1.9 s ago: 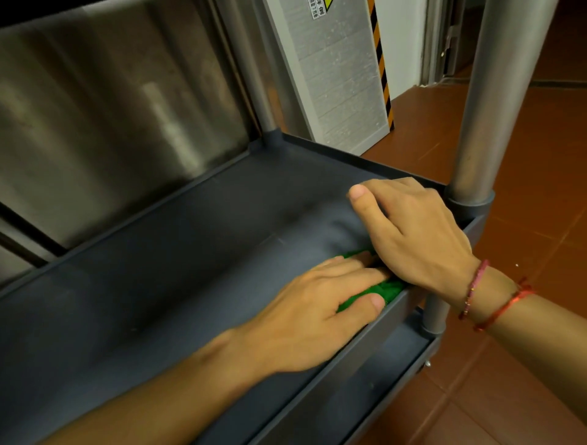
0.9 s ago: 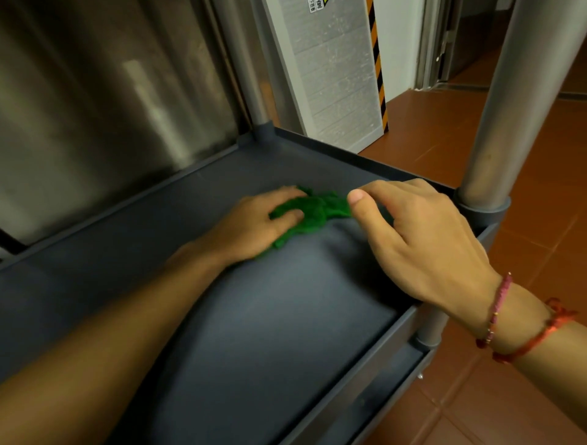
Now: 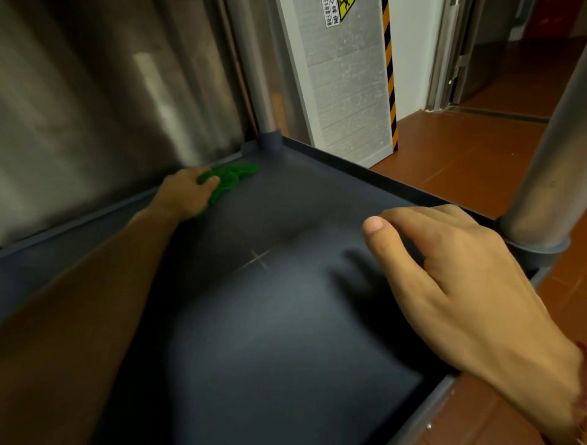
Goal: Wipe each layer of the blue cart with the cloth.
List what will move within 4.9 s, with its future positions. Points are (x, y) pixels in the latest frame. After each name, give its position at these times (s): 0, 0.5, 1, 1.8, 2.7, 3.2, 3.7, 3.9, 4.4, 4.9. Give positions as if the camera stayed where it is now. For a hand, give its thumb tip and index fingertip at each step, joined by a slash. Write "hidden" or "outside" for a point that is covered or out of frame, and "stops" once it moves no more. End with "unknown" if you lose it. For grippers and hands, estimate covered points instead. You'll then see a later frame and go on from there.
green cleaning cloth: (225, 179) (291, 162) (284, 160) (332, 196) (339, 233) (331, 178) (392, 232) (380, 200) (437, 246) (321, 206)
left hand: (219, 179)/(212, 174) (288, 160)/(284, 153) (280, 158)/(278, 152) (324, 202)/(329, 184) (355, 240)/(359, 217) (327, 181)/(328, 166) (375, 223)/(379, 209) (372, 197)/(368, 175) (426, 253)/(442, 219) (313, 210)/(309, 190)
right hand: (379, 216)/(380, 251) (373, 215)/(389, 259) (379, 213)/(375, 250) (379, 214)/(365, 242) (372, 218)/(366, 233) (378, 218)/(367, 230) (400, 215)/(390, 218) (428, 246)/(411, 247) (473, 323)/(494, 237) (471, 327)/(490, 239)

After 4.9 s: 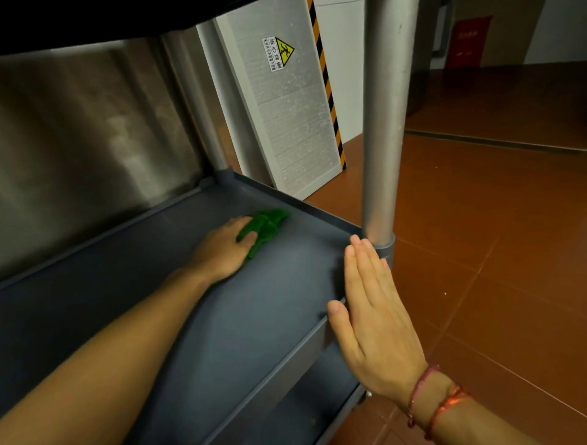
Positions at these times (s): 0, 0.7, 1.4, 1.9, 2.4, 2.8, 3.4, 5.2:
green cleaning cloth: (261, 228) (314, 303) (201, 384) outside outside outside outside outside
left hand: (255, 232)/(253, 217) (320, 309)/(333, 275) (192, 357)/(211, 341) outside outside outside outside outside
right hand: (331, 295)/(345, 244) (332, 297)/(344, 245) (279, 304)/(302, 260) outside outside outside outside outside

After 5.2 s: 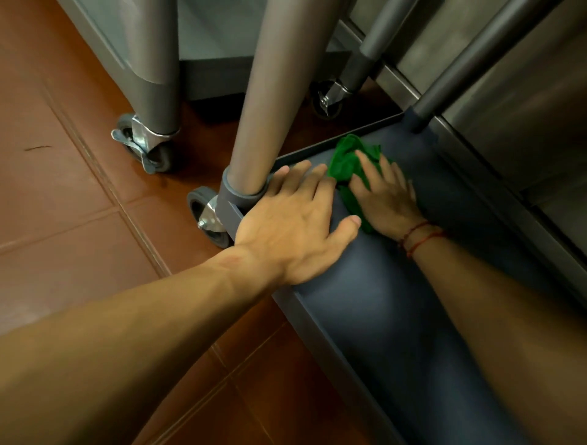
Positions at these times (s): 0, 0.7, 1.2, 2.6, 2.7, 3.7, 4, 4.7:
green cleaning cloth: (353, 168) (348, 177) (360, 222) (423, 154) (411, 150) (381, 182) (379, 192) (338, 311)
left hand: (355, 213)/(331, 170) (354, 225)/(327, 178) (358, 226)/(326, 174) (352, 221)/(322, 169) (352, 221)/(322, 169) (358, 226)/(328, 174) (355, 232)/(327, 178) (359, 234)/(330, 185)
right hand: (350, 177)/(357, 150) (354, 191)/(358, 163) (319, 253)/(312, 207) (426, 167)/(432, 155) (411, 161)/(413, 147) (383, 207)/(378, 184) (394, 222)/(387, 196) (361, 342)/(336, 305)

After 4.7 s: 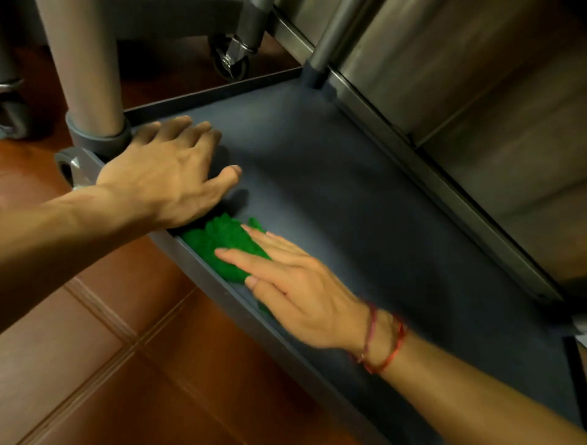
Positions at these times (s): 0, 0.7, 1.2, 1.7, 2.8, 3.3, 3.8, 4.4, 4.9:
green cleaning cloth: (229, 250) (269, 288) (333, 223) (338, 186) (388, 177) (375, 200) (318, 279) (347, 261) (342, 353)
left hand: (239, 169)/(215, 131) (279, 202)/(254, 169) (306, 238)/(295, 194) (305, 249)/(293, 194) (306, 245)/(297, 192) (305, 245)/(300, 196) (308, 244)/(301, 198) (300, 235)/(299, 201) (371, 283)/(344, 262)
right hand: (254, 275)/(228, 245) (297, 308)/(271, 276) (340, 246)/(329, 220) (351, 200)/(342, 181) (387, 193)/(385, 177) (386, 217)/(379, 199) (334, 321)/(313, 294) (365, 287)/(348, 262) (375, 398)/(346, 358)

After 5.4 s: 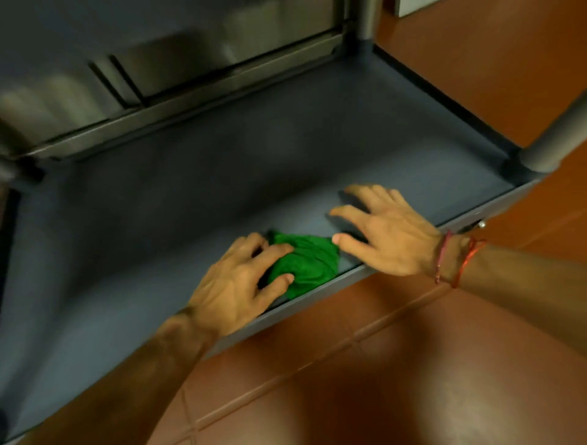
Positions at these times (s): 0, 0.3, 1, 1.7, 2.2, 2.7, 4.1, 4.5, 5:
green cleaning cloth: (303, 263) (288, 221) (262, 178) (227, 136) (281, 120) (208, 143) (360, 196) (344, 165) (326, 144)
left hand: (291, 275)/(288, 248) (284, 224)/(265, 219) (259, 177)/(251, 168) (226, 133)/(204, 133) (282, 120)/(267, 124) (223, 132)/(201, 135) (362, 197)/(352, 186) (350, 164)/(339, 165) (331, 140)/(315, 134)
right hand: (333, 239)/(335, 219) (331, 231)/(332, 211) (346, 197)/(349, 197) (351, 192)/(356, 197) (352, 191)/(356, 199) (353, 191)/(355, 199) (436, 162)/(431, 161) (445, 158)/(447, 160) (439, 158)/(447, 155)

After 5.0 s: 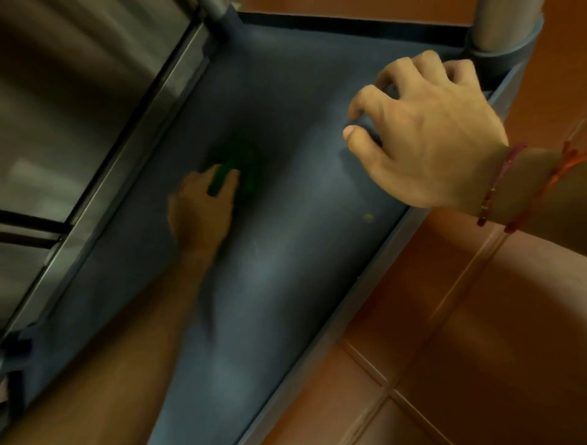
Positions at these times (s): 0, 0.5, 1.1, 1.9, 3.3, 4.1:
green cleaning cloth: (234, 172) (184, 163) (263, 134) (325, 192) (233, 81) (235, 69)
left hand: (231, 168)/(220, 167) (182, 157)/(169, 166) (270, 125)/(263, 137) (329, 189)/(321, 179) (234, 72)/(222, 77) (231, 71)/(223, 66)
right hand: (352, 123)/(370, 104) (350, 123)/(366, 112) (347, 122)/(362, 111) (340, 117)/(363, 100) (341, 120)/(361, 115) (339, 121)/(361, 119)

